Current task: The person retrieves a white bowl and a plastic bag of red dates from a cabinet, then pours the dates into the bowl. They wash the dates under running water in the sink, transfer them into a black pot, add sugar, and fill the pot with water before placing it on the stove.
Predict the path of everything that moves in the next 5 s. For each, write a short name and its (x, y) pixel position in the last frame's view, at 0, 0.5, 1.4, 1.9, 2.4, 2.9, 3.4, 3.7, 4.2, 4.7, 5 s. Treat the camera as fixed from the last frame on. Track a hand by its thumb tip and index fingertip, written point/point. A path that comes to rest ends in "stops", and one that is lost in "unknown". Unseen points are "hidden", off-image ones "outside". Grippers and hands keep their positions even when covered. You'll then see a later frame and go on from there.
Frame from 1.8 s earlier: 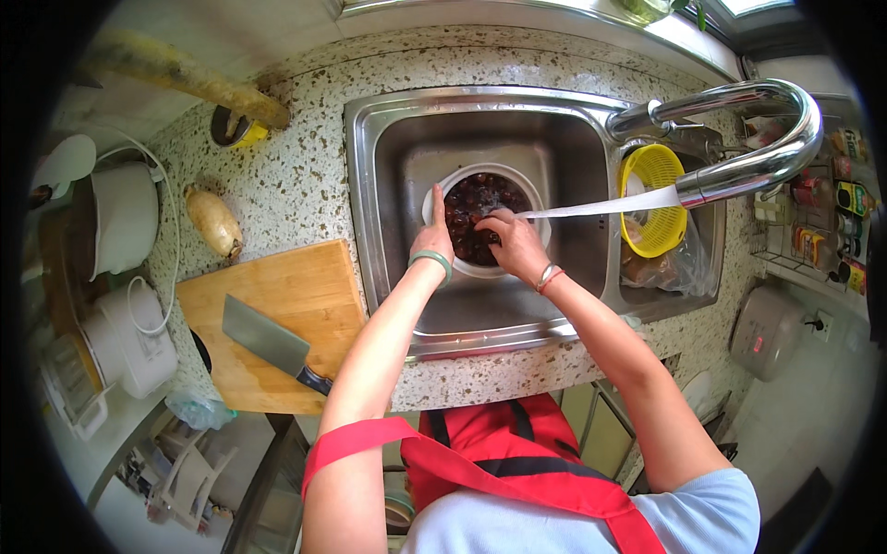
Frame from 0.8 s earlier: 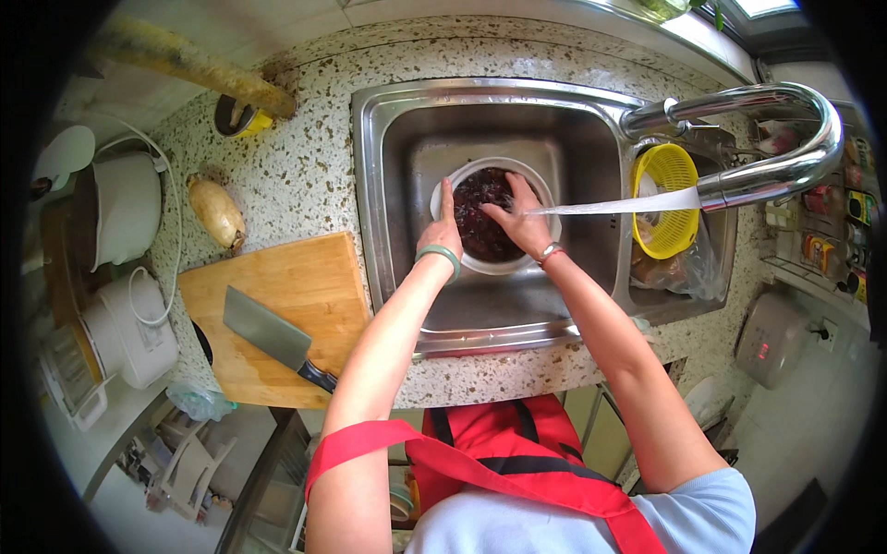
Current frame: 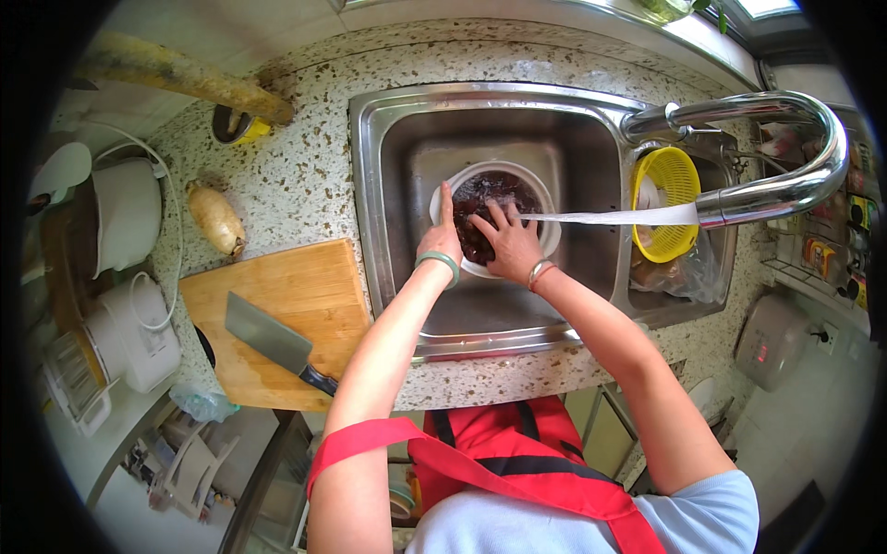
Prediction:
pile of red dates: (489, 211) (486, 218) (489, 214) (498, 207) (488, 218) (489, 212) (495, 217) (495, 217) (488, 221) (490, 227) (489, 233)
left hand: (446, 238)/(442, 184) (447, 240)/(442, 181) (443, 246)/(439, 181) (444, 244)/(437, 181) (443, 243)/(439, 181) (445, 249)/(444, 205) (440, 225)/(438, 209) (436, 216)/(423, 201) (444, 216)/(426, 187) (440, 217)/(435, 187) (441, 224)/(433, 194)
right hand: (493, 256)/(476, 220) (496, 221)/(489, 196) (493, 223)/(497, 196) (470, 244)/(459, 208) (510, 228)/(502, 203) (496, 254)/(491, 223) (707, 134)/(699, 128) (699, 143)/(693, 129) (537, 213)/(544, 208) (538, 218)/(545, 221) (537, 224)/(542, 228)

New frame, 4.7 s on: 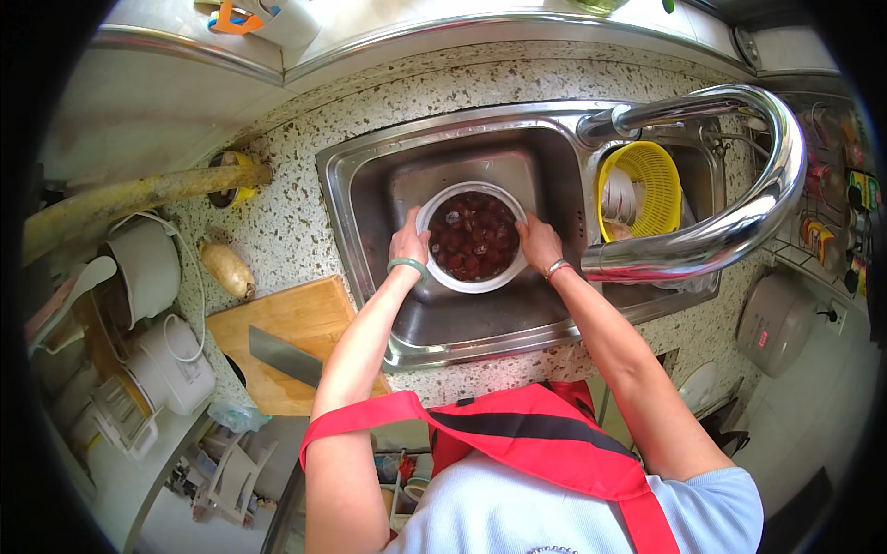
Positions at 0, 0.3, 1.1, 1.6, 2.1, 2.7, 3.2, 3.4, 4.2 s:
white bowl: (473, 237) (473, 242) (472, 247) (472, 250) stops
pile of red dates: (473, 237) (473, 242) (472, 249) (472, 253) stops
left hand: (424, 234)/(416, 207) (426, 241)/(415, 214) (424, 243)/(416, 218) (422, 246)/(414, 220) stops

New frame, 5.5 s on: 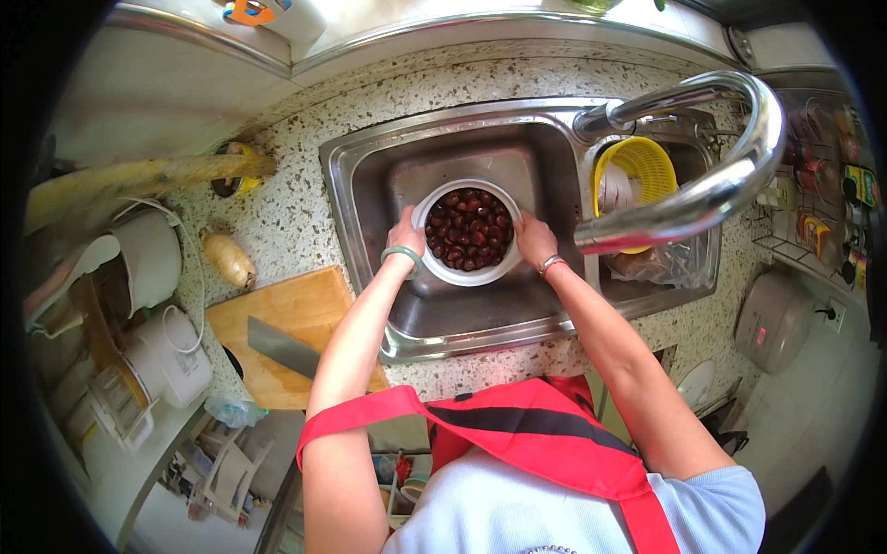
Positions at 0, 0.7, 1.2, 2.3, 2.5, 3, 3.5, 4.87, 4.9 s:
black pot: hidden hidden (646, 405) (611, 293) (611, 292) (609, 292) (578, 338) (365, 456) (356, 448)
black pot lid: hidden hidden hidden (619, 305) (617, 302) (615, 299) (583, 343) (362, 456) (353, 446)
left hand: (419, 228)/(409, 205) (465, 259)/(455, 245) (562, 351)/(569, 339) (606, 305)/(602, 295) (605, 298)/(603, 288) (591, 299)/(588, 287) (567, 313)/(563, 299) (308, 420)/(314, 404) (301, 414)/(307, 399)
right hand: (514, 221)/(519, 216) (543, 232)/(521, 224) (620, 367)/(595, 368) (613, 318)/(606, 316) (615, 313)/(610, 308) (613, 310)/(609, 303) (573, 359)/(571, 354) (448, 376)/(453, 365) (438, 368)/(445, 356)

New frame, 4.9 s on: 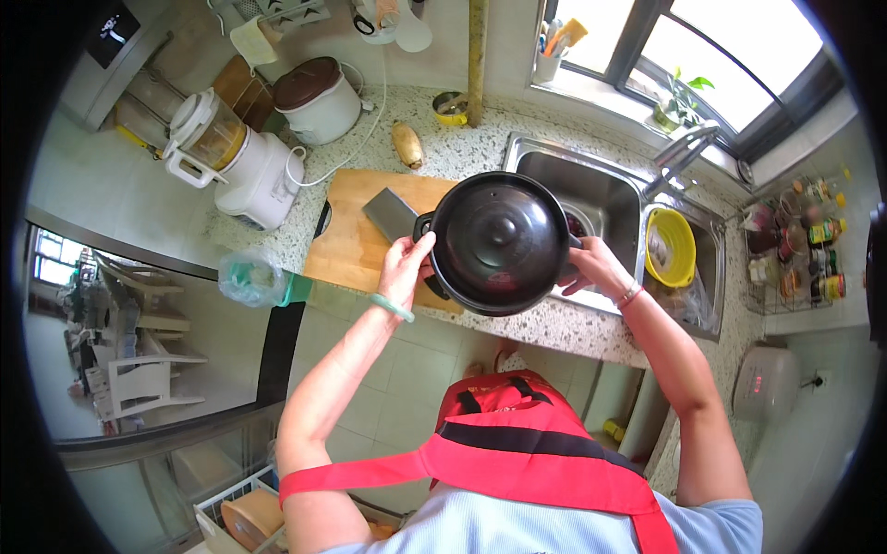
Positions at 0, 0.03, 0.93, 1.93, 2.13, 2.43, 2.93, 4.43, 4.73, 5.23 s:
white bowl: (579, 226) (579, 226) (579, 226) (579, 226) (579, 226) (579, 226) (579, 226) (579, 226) (579, 226) (557, 248)
black pot: (498, 245) (494, 237) (448, 176) (443, 174) (435, 182) (432, 179) (438, 187) (439, 198) stops
black pot lid: (499, 240) (495, 231) (449, 172) (444, 169) (437, 178) (432, 175) (435, 176) (358, 208) (357, 203) (411, 125)
cleaver with black handle: (395, 222) (395, 222) (395, 222) (379, 237) (363, 227) (352, 254) stops
left hand: (431, 233)/(432, 238) (426, 228)/(427, 233) (394, 178)/(395, 187) (389, 286)/(386, 281) (361, 275)/(360, 269) (406, 192)/(400, 169) (436, 180)/(435, 164) (356, 205)/(349, 194) (355, 198)/(347, 183) (463, 217)/(474, 205)
right hand: (561, 250)/(558, 259) (557, 242)/(555, 250) (508, 206)/(507, 219) (505, 205)/(502, 217) (496, 215)/(492, 224) (506, 202)/(510, 200) (481, 163)/(483, 148) (432, 118)/(424, 126) (530, 113)/(518, 115) (589, 248)/(602, 243)

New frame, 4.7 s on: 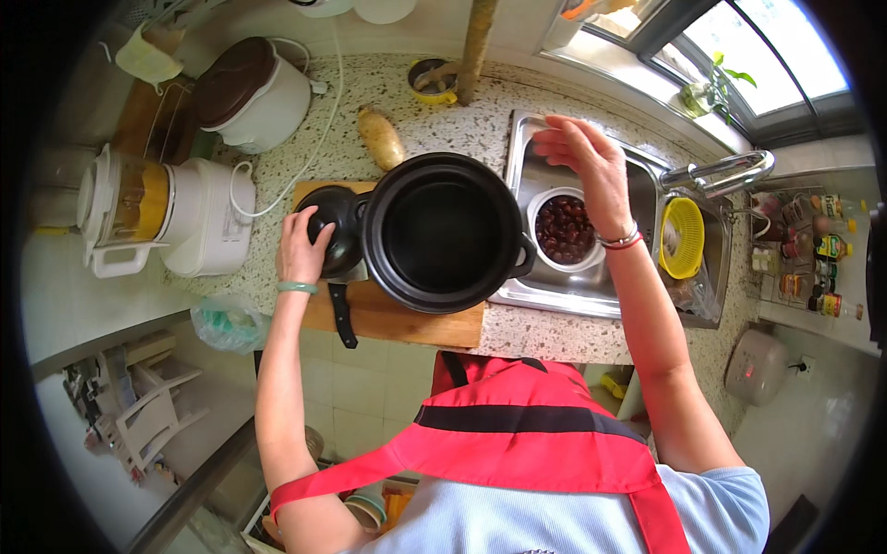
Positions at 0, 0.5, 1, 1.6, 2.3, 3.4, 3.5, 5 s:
white bowl: (565, 230) (559, 230) (548, 238) (565, 229) (562, 228) (562, 233) (562, 233) (589, 233)
pile of red dates: (564, 230) (564, 230) (548, 237) (565, 230) (562, 230) (563, 231) (564, 230) (591, 231)
left hand: (327, 225)/(313, 206) (510, 342)/(525, 328) (529, 242)/(500, 230) (559, 243)/(541, 210) (566, 247)/(537, 215) (582, 246)/(528, 206) (583, 246)/(529, 205) (575, 265)/(560, 232)
right hand: (570, 126)/(549, 122) (593, 232)/(606, 223) (580, 240)/(576, 232) (597, 252)/(587, 245) (576, 220)/(584, 190) (576, 226)/(581, 195) (576, 226)/(582, 195) (637, 223)/(633, 197)

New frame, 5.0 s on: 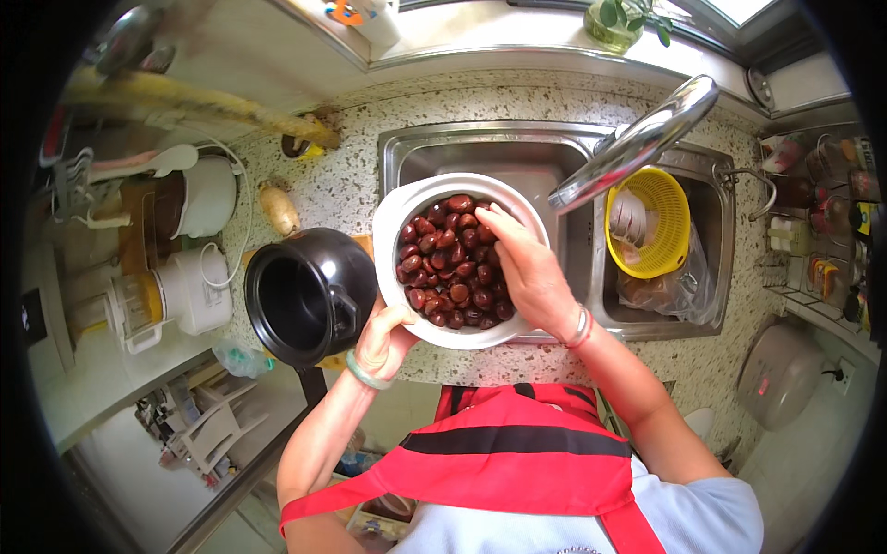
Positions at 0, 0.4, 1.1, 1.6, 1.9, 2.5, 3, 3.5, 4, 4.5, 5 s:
white bowl: (462, 260) (390, 333) (245, 381) (239, 366) (238, 359) (234, 360) (236, 360) (235, 358) stops
pile of red dates: (453, 263) (392, 337) (240, 392) (234, 376) (239, 367) (232, 370) (240, 360) (238, 371) (239, 361) stops
left hand: (412, 316)/(417, 270) (330, 392)/(342, 337) (212, 417)/(214, 380) (207, 399)/(214, 367) (203, 390)/(210, 361) (202, 388)/(205, 357) (199, 387)/(204, 358) (200, 387)/(201, 359) (196, 382)/(198, 356) stops
right hand: (500, 247)/(483, 217) (495, 300)/(492, 248) (280, 411)/(231, 348) (268, 388)/(231, 359) (262, 341)/(247, 324) (272, 380)/(234, 348) (277, 312)/(263, 304) (230, 357)/(219, 327) (265, 333)/(251, 315) (280, 360)/(247, 350) (280, 319)/(262, 304)

